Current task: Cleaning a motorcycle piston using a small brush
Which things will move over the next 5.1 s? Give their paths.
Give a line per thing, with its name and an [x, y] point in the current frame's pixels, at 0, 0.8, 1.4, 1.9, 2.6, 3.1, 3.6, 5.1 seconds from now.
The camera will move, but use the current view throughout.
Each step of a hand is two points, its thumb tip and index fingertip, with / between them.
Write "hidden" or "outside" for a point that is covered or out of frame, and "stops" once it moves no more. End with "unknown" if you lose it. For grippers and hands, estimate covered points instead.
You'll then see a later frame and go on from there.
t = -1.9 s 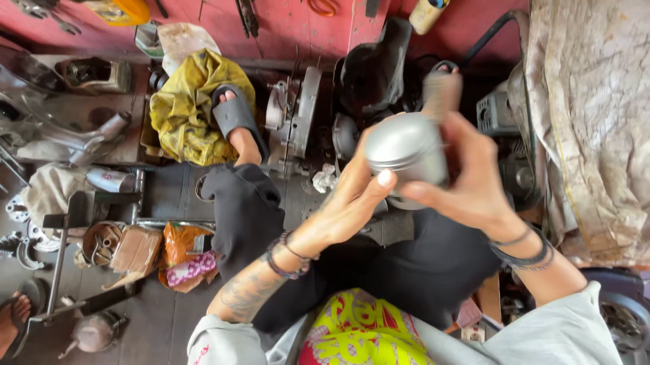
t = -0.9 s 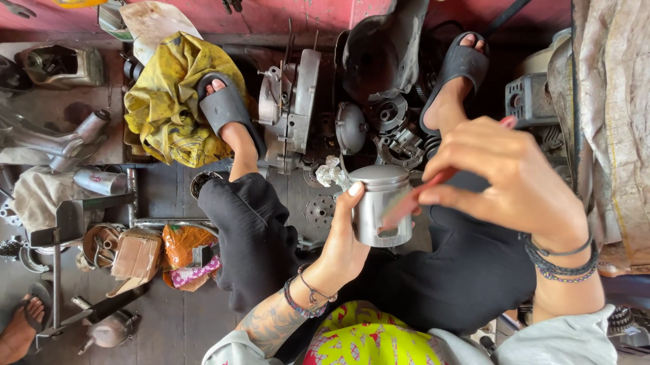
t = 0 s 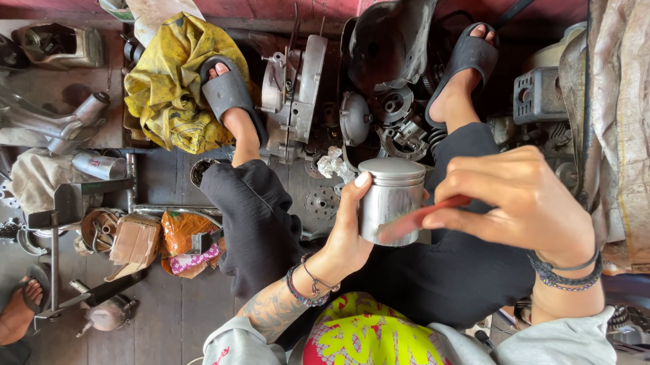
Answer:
silver motorcycle piston: [391, 201] [394, 206] [386, 202] [388, 200] [399, 208] [406, 209] [413, 212] [410, 219]
small red-handled brush: [439, 209] [461, 178] [472, 163] [445, 199] [455, 192] [477, 177] [474, 173] [463, 201]
left hand: [360, 177]/[412, 178] [364, 182]/[420, 183] [357, 177]/[415, 175] [358, 174]/[411, 170] [379, 185]/[422, 189] [427, 263]/[426, 184] [436, 256]/[430, 185] [435, 260]/[433, 193]
right hand: [425, 220]/[449, 205] [443, 190]/[459, 177] [441, 173]/[473, 167] [420, 212]/[452, 199] [424, 207]/[450, 189] [473, 158]/[480, 174] [462, 160]/[465, 173] [444, 193]/[453, 204]

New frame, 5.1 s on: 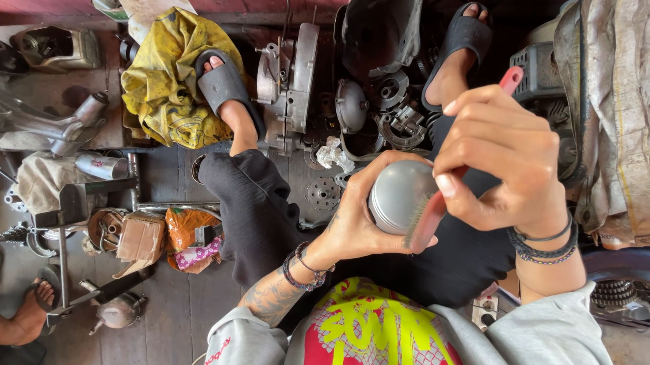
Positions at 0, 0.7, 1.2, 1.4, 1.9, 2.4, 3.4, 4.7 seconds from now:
small red-handled brush: [454, 174] [454, 179] [457, 152] [454, 157] [455, 148] [457, 170] [457, 165] [460, 164]
left hand: [430, 237]/[425, 169] [426, 236]/[422, 167] [426, 235]/[419, 165] [428, 233]/[419, 166] [428, 232]/[420, 165] [430, 236]/[424, 168] [431, 231]/[420, 163] [427, 229]/[417, 160]
right hand: [434, 167]/[444, 178] [433, 182]/[442, 186] [435, 151]/[442, 152] [433, 157]/[436, 159] [434, 144]/[443, 147] [428, 169]/[440, 166] [427, 168]/[439, 163] [435, 168]/[446, 165]

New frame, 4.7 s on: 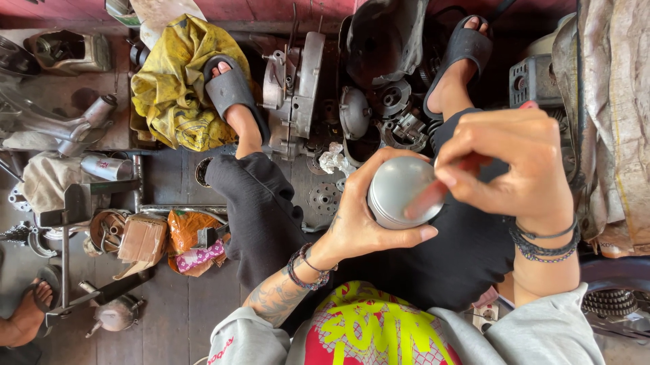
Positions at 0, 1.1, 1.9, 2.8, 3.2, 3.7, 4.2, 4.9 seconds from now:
silver motorcycle piston: [405, 194] [406, 193] [404, 191] [369, 180] [372, 179] [375, 190] [379, 198] [379, 200]
small red-handled brush: [463, 168] [467, 169] [469, 169] [456, 152] [449, 167] [441, 167] [451, 165] [443, 196]
left hand: [430, 231]/[421, 164] [431, 232]/[420, 163] [430, 232]/[419, 161] [343, 162]/[398, 144] [341, 157]/[403, 146] [347, 171]/[406, 156] [353, 174]/[407, 161] [353, 176]/[404, 165]
right hand: [439, 172]/[449, 169] [436, 176]/[452, 172] [441, 170]/[458, 168] [446, 152]/[440, 153] [432, 173]/[434, 156] [425, 163]/[427, 159] [437, 172]/[435, 166] [428, 205]/[431, 200]

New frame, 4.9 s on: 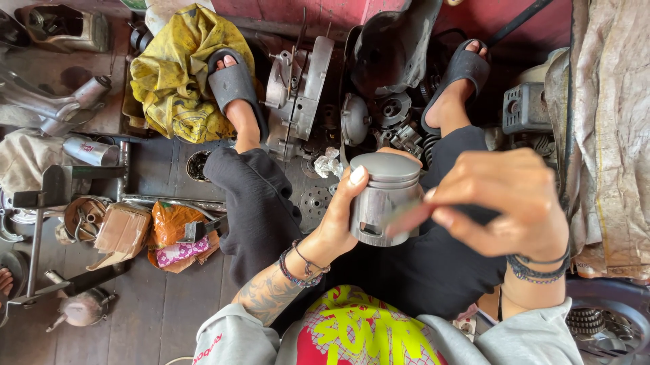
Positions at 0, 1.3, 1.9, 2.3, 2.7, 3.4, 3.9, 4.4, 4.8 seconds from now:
small red-handled brush: [449, 199] [453, 189] [460, 180] [450, 187] [442, 195] [454, 186] [449, 188] [467, 168] [451, 186]
left hand: [363, 173]/[411, 167] [364, 175]/[408, 163] [364, 170]/[408, 158] [361, 171]/[408, 161] [364, 174]/[411, 160] [362, 166]/[404, 154] stops
right hand: [434, 207]/[437, 201] [437, 197]/[438, 190] [443, 184]/[444, 176] [434, 197]/[435, 188] [430, 207]/[429, 191] [439, 191]/[439, 179] [433, 198]/[432, 189] [447, 170]/[453, 164] [438, 196]/[435, 184]

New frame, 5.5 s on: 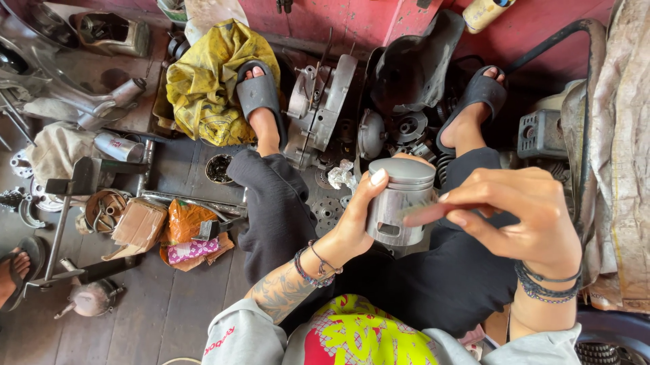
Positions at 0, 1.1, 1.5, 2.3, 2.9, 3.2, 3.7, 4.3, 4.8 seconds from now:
silver motorcycle piston: [399, 201] [399, 200] [401, 201] [400, 203] [407, 215] [420, 223] [431, 219] [434, 218] [428, 215]
small red-handled brush: [465, 203] [476, 192] [482, 189] [460, 215] [484, 195] [504, 195] [522, 183] [506, 209] [512, 195]
left hand: [383, 177]/[425, 169] [384, 175]/[423, 167] [385, 173]/[426, 168] [384, 177]/[424, 169] [390, 188]/[436, 186] [400, 190]/[443, 187] [419, 213]/[436, 177] [429, 227]/[436, 182] [421, 220]/[429, 175]
right hand: [452, 214]/[452, 203] [456, 200]/[458, 190] [464, 192]/[465, 182] [447, 221]/[447, 211] [469, 205]/[474, 191] [480, 196]/[495, 198] [492, 187]/[513, 184] [460, 216]/[491, 214] [469, 199]/[502, 195]

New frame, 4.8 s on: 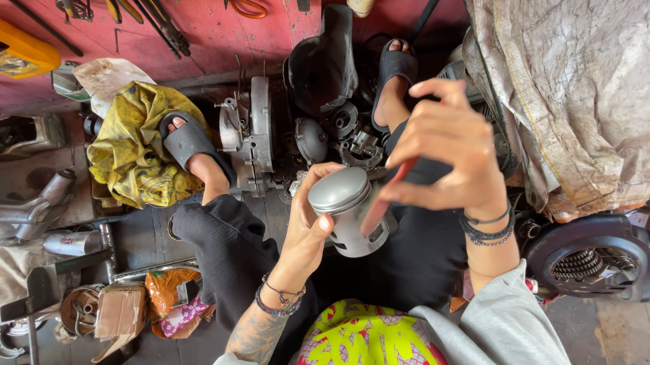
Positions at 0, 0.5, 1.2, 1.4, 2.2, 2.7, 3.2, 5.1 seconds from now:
silver motorcycle piston: [348, 211] [348, 214] [342, 221] [333, 216] [331, 217] [334, 217] [334, 223] [335, 234]
small red-handled brush: [404, 168] [403, 173] [401, 177] [392, 188] [392, 186] [395, 194] [399, 177] hidden
left hand: [334, 221]/[344, 172] [335, 223]/[346, 174] [328, 218]/[349, 179] [307, 196]/[348, 181] [302, 195]/[348, 183] [306, 193]/[350, 183] [305, 200]/[351, 188] [309, 209]/[356, 194]
right hand: [372, 185]/[397, 172] [369, 190]/[392, 175] [374, 194]/[392, 169] [369, 211]/[378, 179] [371, 210]/[383, 182] [380, 211]/[384, 194] [375, 192]/[392, 185] [456, 11]/[454, 13]

